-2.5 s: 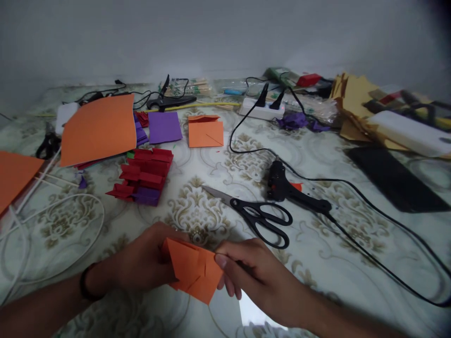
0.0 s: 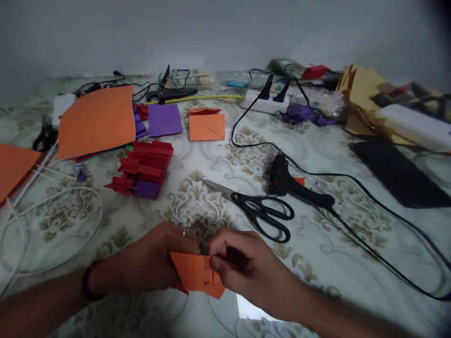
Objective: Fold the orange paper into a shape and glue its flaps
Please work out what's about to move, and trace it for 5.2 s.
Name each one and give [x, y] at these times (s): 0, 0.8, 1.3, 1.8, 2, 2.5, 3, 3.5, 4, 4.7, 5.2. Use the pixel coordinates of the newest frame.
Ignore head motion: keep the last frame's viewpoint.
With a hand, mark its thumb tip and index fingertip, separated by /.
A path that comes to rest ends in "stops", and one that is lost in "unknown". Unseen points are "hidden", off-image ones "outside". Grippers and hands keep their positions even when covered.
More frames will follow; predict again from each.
folded orange paper with flaps: [198, 272] [207, 278] [210, 281] [212, 293] [207, 286] [208, 279] [213, 288] [216, 283] [209, 288] [218, 272] [216, 233]
left hand: [196, 273]/[187, 283] [202, 250]/[179, 266] [199, 247]/[179, 267] [200, 254]/[182, 272] [196, 248]/[173, 265] [196, 247]/[198, 256] [188, 264]/[186, 264] [197, 247]/[191, 256] [193, 257]/[184, 269] [196, 272]/[187, 276] [200, 258]/[206, 260]
right hand: [218, 265]/[219, 271] [213, 254]/[217, 266] [215, 258]/[218, 267] [211, 265]/[215, 269] [220, 264]/[221, 262] [209, 257]/[215, 264] [219, 268]/[220, 276] [217, 257]/[227, 268] [223, 270]/[229, 277] [228, 249]/[231, 257] [210, 269]/[212, 264]

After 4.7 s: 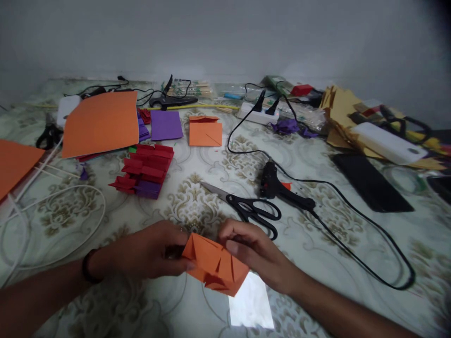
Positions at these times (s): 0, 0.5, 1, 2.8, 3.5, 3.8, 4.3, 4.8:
folded orange paper with flaps: [214, 264] [212, 230] [209, 233] [203, 247] [217, 240] [222, 230] [222, 225] [206, 229]
left hand: [193, 265]/[185, 269] [199, 251]/[203, 253] [194, 253]/[190, 258] [187, 268]/[178, 265] unknown
right hand: [223, 241]/[225, 251] [207, 261]/[208, 258] [207, 257]/[207, 261] [211, 264]/[217, 271] [219, 261]/[222, 264] [219, 255]/[220, 256] [225, 258]/[225, 257] [214, 271]/[216, 267]

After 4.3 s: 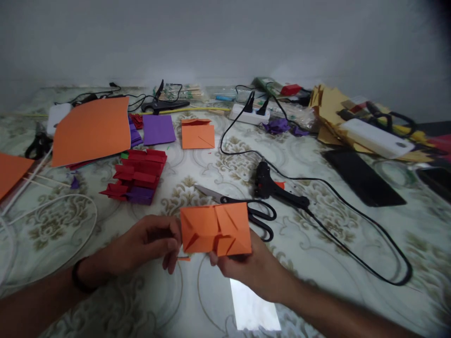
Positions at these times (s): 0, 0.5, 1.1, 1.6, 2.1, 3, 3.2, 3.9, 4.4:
folded orange paper with flaps: [216, 229] [200, 234] [195, 261] [213, 288] [207, 290] [198, 289] [195, 287] [203, 296] [205, 271]
left hand: [183, 244]/[178, 253] [186, 236]/[179, 243] [190, 256]/[185, 273] [194, 273]/[164, 279] [192, 259]/[175, 274] [181, 258]/[173, 270] [179, 255]/[169, 267] [184, 263]/[186, 267] [182, 235]/[181, 243]
right hand: [220, 263]/[219, 262] [208, 278]/[211, 274] [208, 245]/[225, 281] [197, 265]/[224, 287] [200, 257]/[209, 269] [204, 272]/[210, 272] [206, 270]/[212, 271] [203, 270]/[209, 277] [206, 248]/[217, 257]

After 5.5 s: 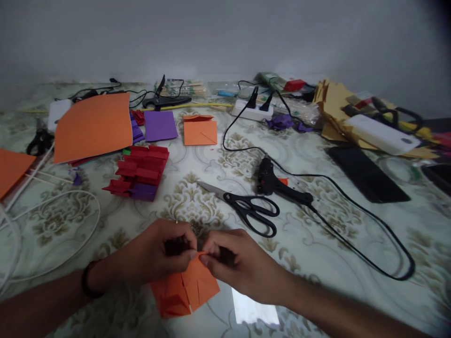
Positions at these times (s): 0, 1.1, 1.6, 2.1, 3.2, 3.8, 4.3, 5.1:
folded orange paper with flaps: [185, 284] [199, 266] [196, 255] [196, 245] [199, 249] [194, 258] stops
black hot glue gun: [277, 186] [277, 186] hidden hidden [314, 200] [256, 268] [251, 260] [252, 259]
left hand: [192, 252]/[191, 259] [190, 245]/[188, 255] [188, 234]/[192, 241] [188, 247]/[204, 219] [189, 248]/[210, 232] [187, 243]/[196, 244] [187, 239]/[197, 243] [188, 239]/[198, 244]
right hand: [201, 260]/[213, 268] [211, 238]/[219, 251] [206, 255]/[200, 231] [219, 239]/[209, 222] [280, 203]/[291, 206] [242, 253]/[242, 263] [242, 250]/[241, 254] [242, 248]/[244, 256]

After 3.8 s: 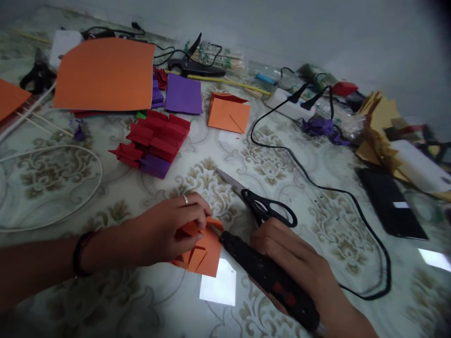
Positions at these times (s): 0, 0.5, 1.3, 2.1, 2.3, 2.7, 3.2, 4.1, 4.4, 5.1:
black hot glue gun: [268, 273] [265, 264] [266, 264] [275, 263] [276, 262] [276, 262] [278, 264] [276, 264] [273, 266] [266, 271]
right hand: [255, 254]/[254, 265] [256, 251]/[257, 257] [256, 250]/[261, 260] [270, 255]/[273, 260] [270, 255]/[273, 260] [271, 255]/[274, 261] [274, 259]/[274, 261] [275, 256]/[275, 264] [269, 259]/[272, 265] [257, 271]/[259, 267]

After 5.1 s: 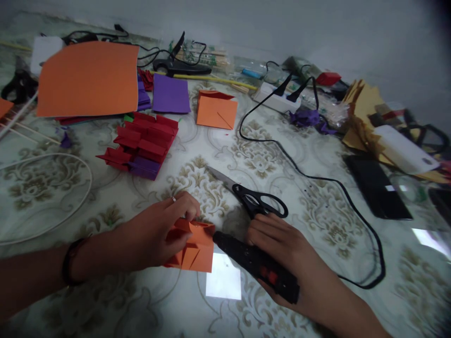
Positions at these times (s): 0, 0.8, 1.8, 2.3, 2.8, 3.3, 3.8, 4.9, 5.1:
folded orange paper with flaps: [190, 246] [190, 247] [190, 250] [188, 261] [190, 264] [189, 264] [189, 265] [192, 262] [193, 260]
black hot glue gun: [255, 263] [254, 264] [319, 181] [294, 191] stops
left hand: [183, 229]/[191, 226] [182, 230]/[198, 222] [196, 250]/[203, 234] [195, 264]/[200, 250] [194, 275]/[194, 254] [193, 259]/[194, 256] [193, 250]/[197, 250] [193, 239]/[200, 244] [196, 240]/[198, 246]
right hand: [250, 264]/[251, 259] [251, 262]/[253, 266] [292, 193]/[314, 192] [277, 224]/[270, 215] [225, 264]/[203, 252] [220, 268]/[200, 258] [217, 273]/[196, 259] [226, 257]/[210, 247] [228, 257]/[213, 249]

